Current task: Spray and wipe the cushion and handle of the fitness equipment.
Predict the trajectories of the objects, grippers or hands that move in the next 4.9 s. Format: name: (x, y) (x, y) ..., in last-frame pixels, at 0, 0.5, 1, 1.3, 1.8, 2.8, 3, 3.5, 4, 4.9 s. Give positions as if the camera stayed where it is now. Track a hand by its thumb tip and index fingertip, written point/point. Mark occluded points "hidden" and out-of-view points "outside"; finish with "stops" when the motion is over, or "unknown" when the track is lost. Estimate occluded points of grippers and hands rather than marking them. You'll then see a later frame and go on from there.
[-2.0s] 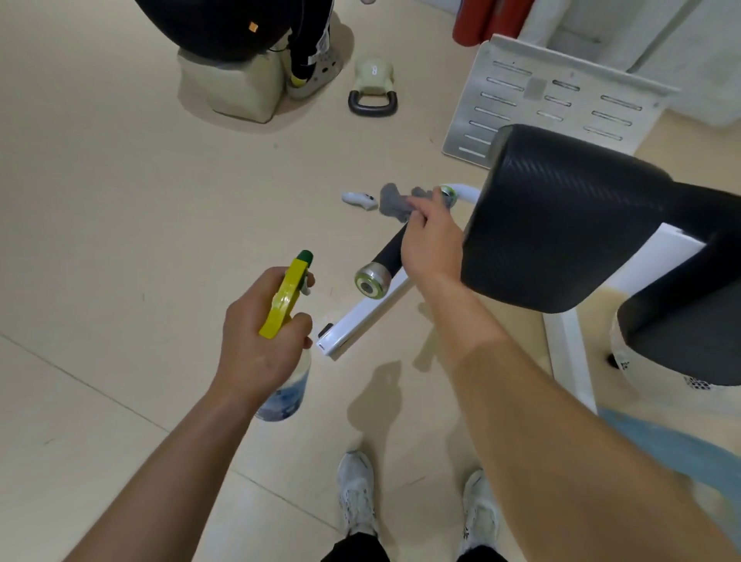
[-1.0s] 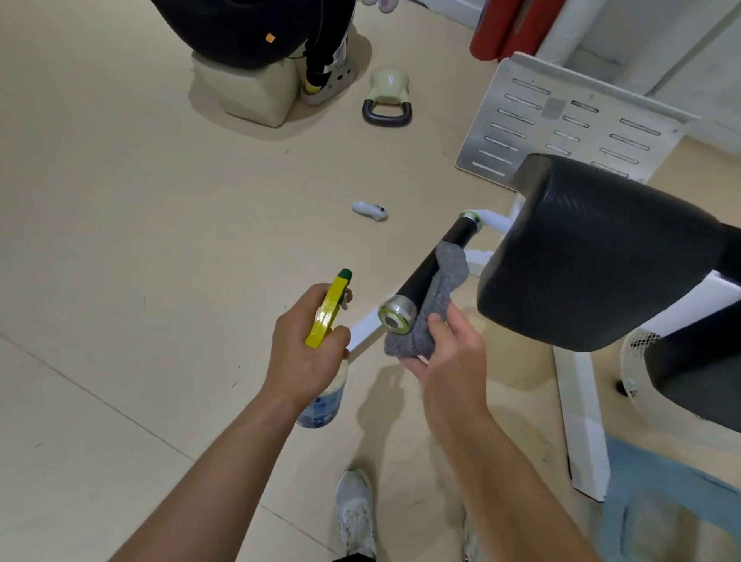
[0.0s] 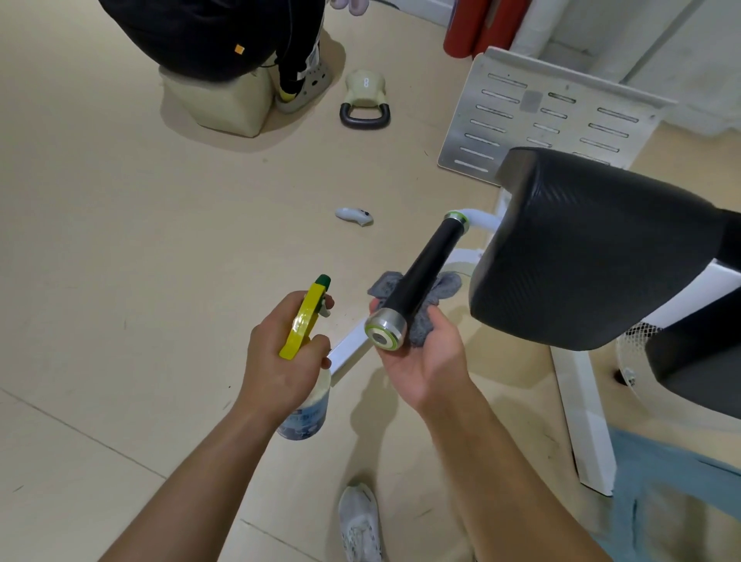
spray bottle with yellow nozzle: (304, 378) (318, 358) (320, 359) (293, 372) (313, 422) outside outside outside outside outside
gray cleaning cloth: (417, 299) (385, 284) (392, 265) (365, 294) (423, 345) outside outside outside outside outside
left hand: (318, 345)/(334, 305) (330, 324)/(343, 288) (337, 325)/(354, 288) (309, 342)/(329, 301) (332, 380)/(363, 324) outside outside outside outside outside
right hand: (419, 301)/(388, 291) (399, 277)/(389, 269) (402, 255)/(411, 264) (372, 276)/(372, 293) (434, 307)/(425, 324) outside outside outside outside outside

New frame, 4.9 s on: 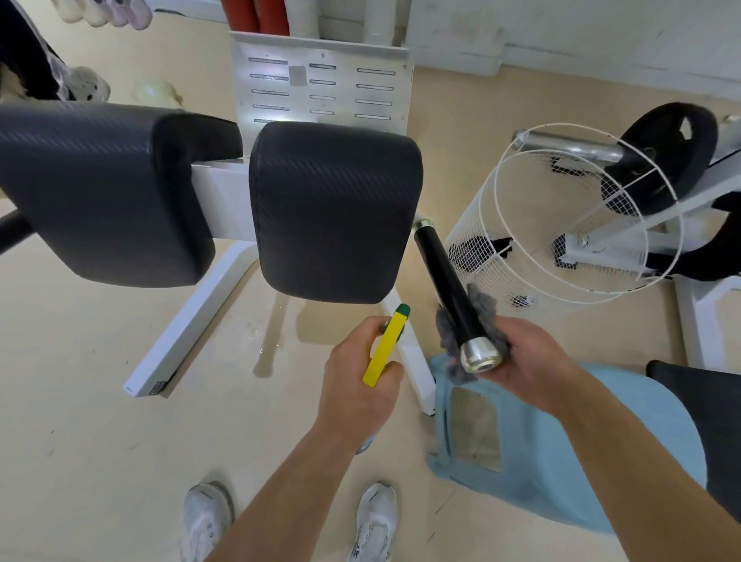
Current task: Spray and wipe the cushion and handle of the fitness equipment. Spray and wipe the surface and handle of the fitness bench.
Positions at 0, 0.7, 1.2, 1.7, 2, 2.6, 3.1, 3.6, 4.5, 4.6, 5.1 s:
spray bottle with yellow nozzle: (375, 388) (364, 375) (373, 359) (380, 362) (380, 359) (392, 427) hidden hidden hidden hidden hidden
gray cleaning cloth: (469, 330) (433, 302) (428, 230) (450, 334) (435, 215) (545, 347) hidden hidden hidden hidden hidden
left hand: (389, 363)/(404, 334) (384, 341)/(398, 308) (389, 335)/(398, 305) (396, 338)/(405, 310) (392, 340)/(404, 310) (446, 363)/(472, 326) unknown
right hand: (474, 311)/(445, 324) (456, 307)/(442, 313) (416, 245)/(410, 242) (459, 336)/(437, 332) (423, 233)/(416, 234) (564, 349)/(554, 317) unknown

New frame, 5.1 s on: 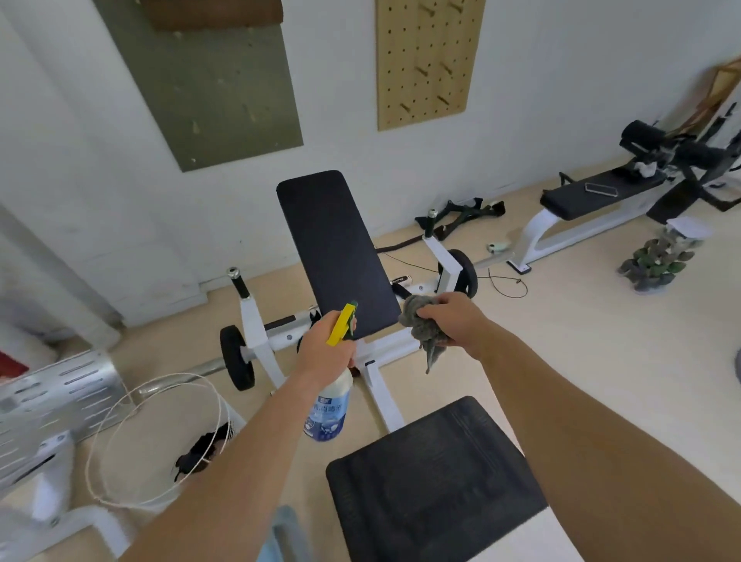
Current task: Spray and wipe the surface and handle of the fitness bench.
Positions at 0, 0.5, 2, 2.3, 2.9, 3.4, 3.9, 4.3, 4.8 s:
spray bottle with yellow nozzle: (331, 386) (402, 325) (304, 222) (296, 219) (313, 202) (313, 206) (302, 216) (295, 219) (297, 225)
gray cleaning cloth: (425, 326) (470, 267) (341, 189) (329, 183) (341, 165) (341, 169) (311, 171) (302, 209) (300, 202)
left hand: (349, 349)/(357, 333) (399, 292)/(405, 276) (309, 206)/(313, 199) (300, 202)/(302, 198) (311, 189)/(312, 183) (313, 193)/(312, 190) (301, 204)/(301, 202) (293, 209)/(294, 206) (296, 216)/(297, 210)
right hand: (419, 311)/(420, 311) (466, 251)/(464, 254) (338, 180)/(340, 184) (327, 173)/(330, 176) (342, 157)/(339, 158) (342, 166)/(341, 167) (314, 173)/(311, 166) (314, 216)/(299, 210) (306, 212)/(295, 204)

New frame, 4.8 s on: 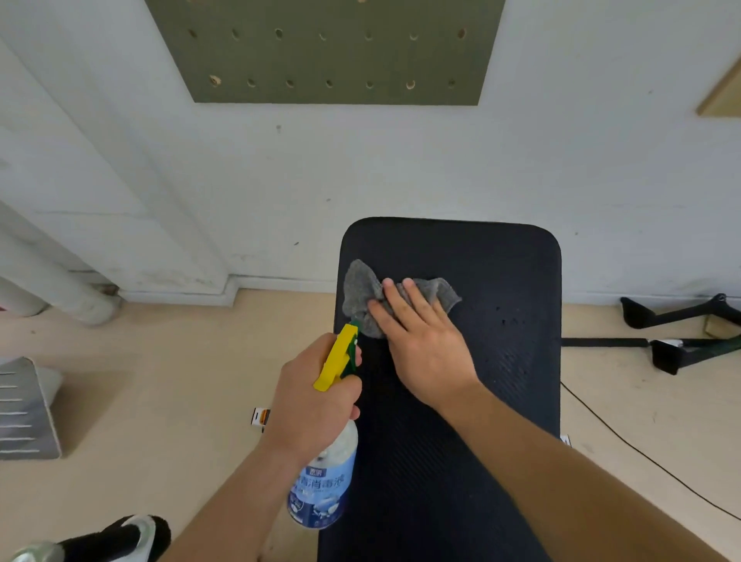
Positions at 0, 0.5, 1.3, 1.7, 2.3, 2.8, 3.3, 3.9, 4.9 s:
spray bottle with yellow nozzle: (328, 445) (347, 438) (418, 438) (436, 454) (395, 447) (374, 473) (310, 476) (274, 487) (353, 492)
gray cleaning cloth: (391, 300) (446, 308) (508, 354) (536, 255) (503, 278) (521, 285) (436, 262) (355, 373) (471, 363)
left hand: (346, 385)/(358, 368) (379, 380)/(387, 361) (456, 373)/(462, 364) (474, 382)/(474, 382) (430, 381)/(435, 367) (416, 412)/(406, 388) (345, 416)/(348, 400) (308, 428)/(310, 402) (401, 440)/(401, 410)
right hand: (397, 336)/(377, 301) (468, 330)/(449, 305) (522, 380)/(510, 347) (554, 271)/(551, 239) (520, 307)/(502, 284) (513, 321)/(503, 295) (456, 276)/(444, 249) (384, 382)/(361, 367) (506, 365)/(481, 338)

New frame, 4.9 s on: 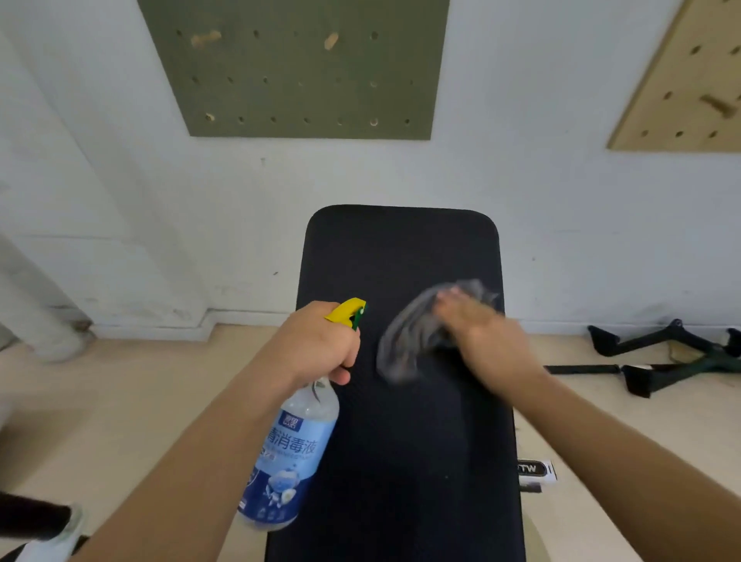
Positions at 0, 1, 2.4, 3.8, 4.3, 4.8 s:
spray bottle with yellow nozzle: (301, 419) (333, 419) (244, 545) outside outside outside
gray cleaning cloth: (426, 326) (455, 324) (363, 377) (436, 509) (472, 507) (584, 545)
left hand: (349, 361)/(354, 348) (379, 361)/(381, 348) (285, 485)/(307, 467) outside outside (457, 560)/(456, 524)
right hand: (457, 323)/(434, 303) (455, 341)/(438, 319) (363, 391)/(352, 369) (432, 532)/(410, 497) (469, 522)/(446, 493) (591, 561)/(579, 532)

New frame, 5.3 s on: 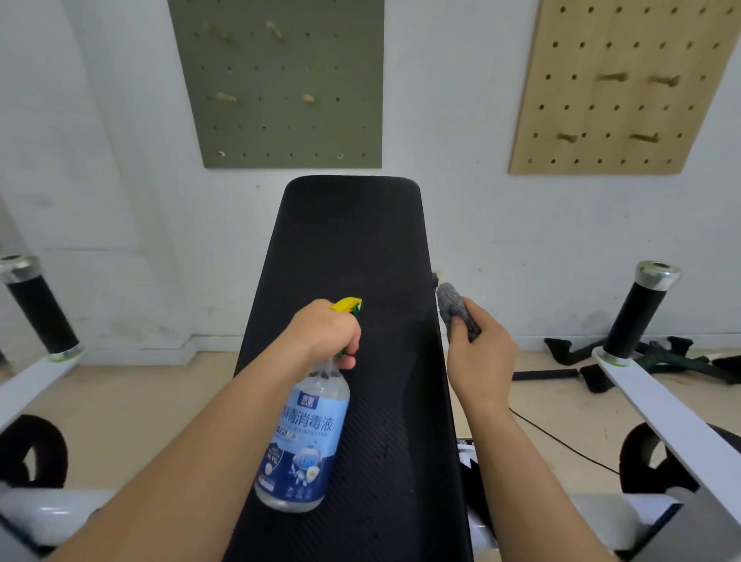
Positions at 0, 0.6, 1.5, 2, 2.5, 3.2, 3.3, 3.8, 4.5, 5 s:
spray bottle with yellow nozzle: (313, 410) (266, 458) (268, 427) (221, 439) (209, 438) outside outside outside outside outside
gray cleaning cloth: (456, 311) (370, 354) (395, 274) (345, 259) (290, 265) (375, 380) (346, 448) (476, 377) (393, 487) (383, 527)
left hand: (351, 350)/(356, 338) (292, 385)/(308, 367) (296, 347)/(311, 331) (244, 357)/(259, 338) (233, 361)/(252, 341) (228, 474)/(258, 444) (241, 509)/(270, 478) (350, 520)/(360, 505) (302, 504)/(326, 476) (309, 516)/(332, 484)
right hand: (462, 316)/(452, 302) (360, 374)/(345, 348) (404, 284)/(394, 265) (342, 262)/(332, 243) (286, 269)/(274, 252) (369, 404)/(352, 370) (348, 483)/(314, 450) (485, 393)/(484, 357) (409, 509)/(375, 484) outside/(357, 536)

